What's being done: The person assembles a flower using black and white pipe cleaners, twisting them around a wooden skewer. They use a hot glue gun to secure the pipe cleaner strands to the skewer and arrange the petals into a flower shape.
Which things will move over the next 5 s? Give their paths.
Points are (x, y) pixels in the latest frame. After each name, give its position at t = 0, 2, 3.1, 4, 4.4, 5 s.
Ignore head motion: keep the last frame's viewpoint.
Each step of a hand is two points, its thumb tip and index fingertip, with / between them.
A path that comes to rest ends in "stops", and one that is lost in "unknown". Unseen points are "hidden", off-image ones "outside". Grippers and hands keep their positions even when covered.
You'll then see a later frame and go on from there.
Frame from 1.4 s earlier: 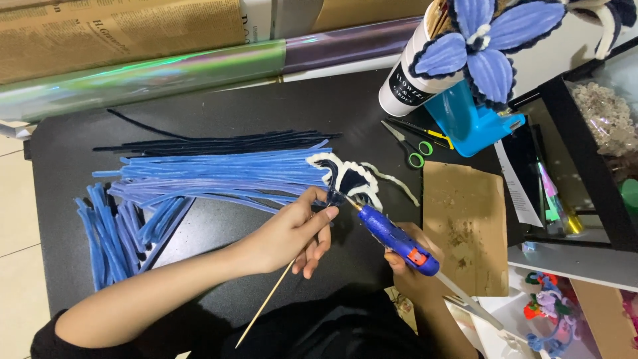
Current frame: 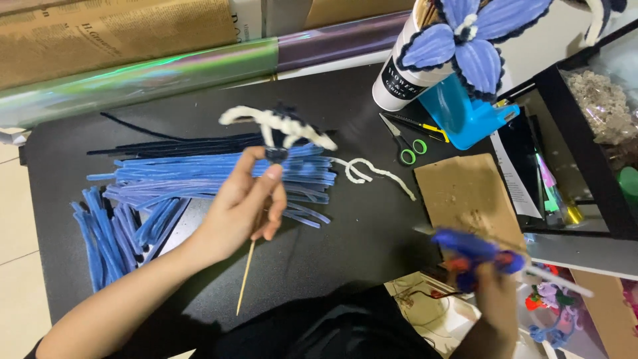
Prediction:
black and white pipe cleaner flower on a skewer: (277, 143) (255, 132) (260, 131) (221, 129) (261, 145) (233, 140)
blue hot glue gun: (477, 253) (439, 227) stops
long white pipe cleaner: (377, 170) hidden (328, 209) (265, 199) (293, 220) (265, 225)
left hand: (277, 174)/(282, 169) (262, 163)/(261, 162) (312, 178)/(280, 148) (278, 181)/(251, 157) (308, 205)/(285, 174) (284, 201)/(265, 170)
right hand: (479, 262)/(468, 239) (567, 333)/(574, 328) (352, 176)/(353, 168) (418, 165)/(403, 160) (326, 209)/(322, 150) (367, 172)/(341, 168)

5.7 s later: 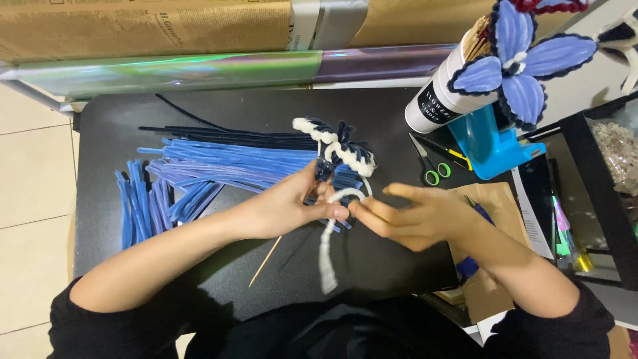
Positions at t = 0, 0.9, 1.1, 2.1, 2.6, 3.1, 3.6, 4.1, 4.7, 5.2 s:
black and white pipe cleaner flower on a skewer: (331, 155) (350, 155) (343, 147) (349, 161) (369, 180) stops
long white pipe cleaner: (330, 223) (375, 210) (371, 202) (382, 205) (379, 197) (381, 204) (377, 206) (375, 205) (375, 206) (368, 200)
left hand: (344, 214)/(338, 191) (339, 183)/(350, 180) (364, 205)/(358, 176) (340, 179)/(346, 186) (351, 197)/(358, 203) (356, 196)/(357, 210) (358, 175)/(348, 207) (362, 177)/(347, 214) (369, 170)/(340, 209) (364, 173)/(341, 209)
right hand: (379, 224)/(359, 212) (388, 207)/(385, 201) (379, 205)/(380, 199) (393, 210)/(395, 211) (385, 205)/(385, 205) (384, 210)/(388, 212) (386, 213)/(386, 213) (384, 213)/(383, 212) (386, 213)/(383, 210) (370, 210)/(372, 204)

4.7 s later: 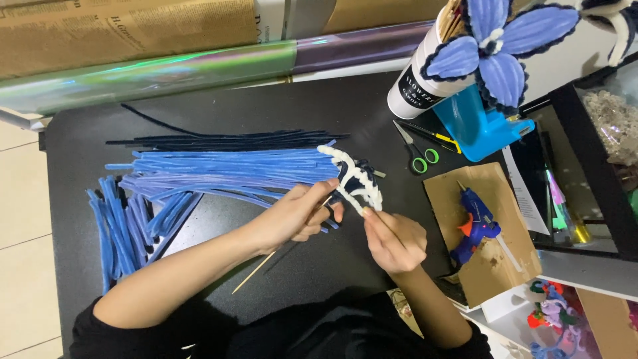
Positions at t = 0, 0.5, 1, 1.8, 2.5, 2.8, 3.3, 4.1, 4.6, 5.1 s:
black and white pipe cleaner flower on a skewer: (349, 181) (348, 180) (348, 180) (349, 181) (351, 189) (361, 230) (377, 270) (359, 227) (344, 172) (346, 178)
long white pipe cleaner: (357, 205) (347, 200) (342, 195) (343, 194) (349, 206) (354, 215) (363, 232) (411, 145) (338, 192) (342, 194)
left hand: (343, 171)/(315, 215) (339, 174)/(318, 215) (338, 176)/(318, 215) (336, 183)/(329, 217) (338, 187)/(326, 224) (346, 228)/(335, 269) (350, 278)/(327, 291) (339, 228)/(321, 238) (333, 192)/(324, 214) (333, 184)/(329, 212)
right hand: (369, 211)/(365, 208) (351, 210)/(352, 205) (352, 202)/(344, 202) (353, 205)/(345, 204) (359, 216)/(357, 217) (394, 235)/(390, 242) (369, 223)/(367, 227) (351, 207)/(363, 209) (349, 203)/(353, 217) (352, 208)/(348, 205)

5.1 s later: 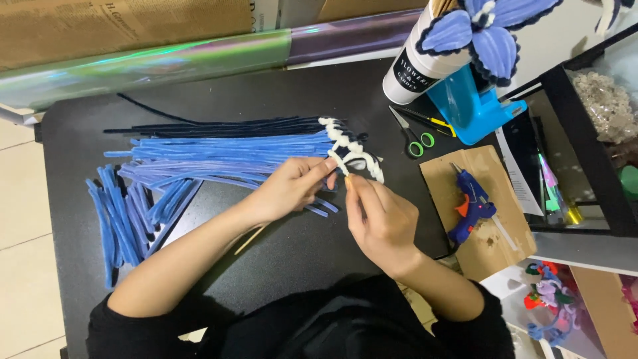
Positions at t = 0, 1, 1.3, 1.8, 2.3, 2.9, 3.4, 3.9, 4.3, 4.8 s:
long white pipe cleaner: (343, 169) (341, 172) (341, 172) (337, 174) (334, 174) (334, 173) (335, 171) (343, 194) (349, 211) (346, 207)
left hand: (334, 159)/(331, 188) (331, 169)/(333, 200) (327, 194)/(341, 188) (329, 180)/(336, 179) (329, 179)/(337, 180) (318, 164)/(331, 170) (321, 163)/(333, 158) (330, 170)/(343, 172) (328, 177)/(341, 174) (327, 180)/(336, 163)
right hand: (353, 182)/(349, 179) (349, 179)/(347, 180) (350, 178)/(346, 181) (347, 181)/(345, 185) (346, 180)/(343, 181) (348, 179)/(343, 177) (347, 178)/(344, 178) (344, 180)/(350, 170) (340, 182)/(348, 171) (346, 175)/(347, 168)

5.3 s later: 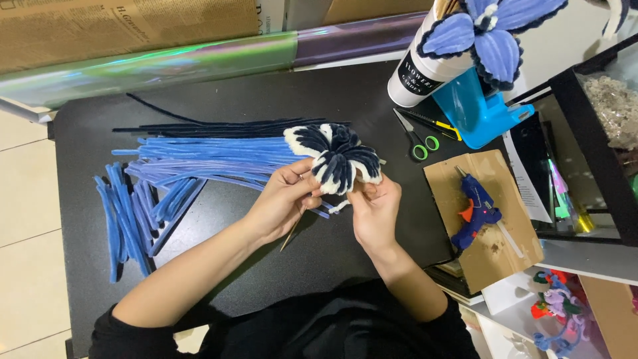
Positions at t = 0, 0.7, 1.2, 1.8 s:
black and white pipe cleaner flower on a skewer: (334, 160) (326, 147) stops
long white pipe cleaner: (340, 206) (333, 207) (334, 191) (329, 195)
left hand: (323, 177)/(332, 165) (313, 166)/(315, 150) (311, 163)/(322, 156) (310, 159)/(310, 150)
right hand: (345, 177)/(344, 180) (333, 166)/(332, 166) (336, 166)/(336, 155) (335, 170)/(336, 169)

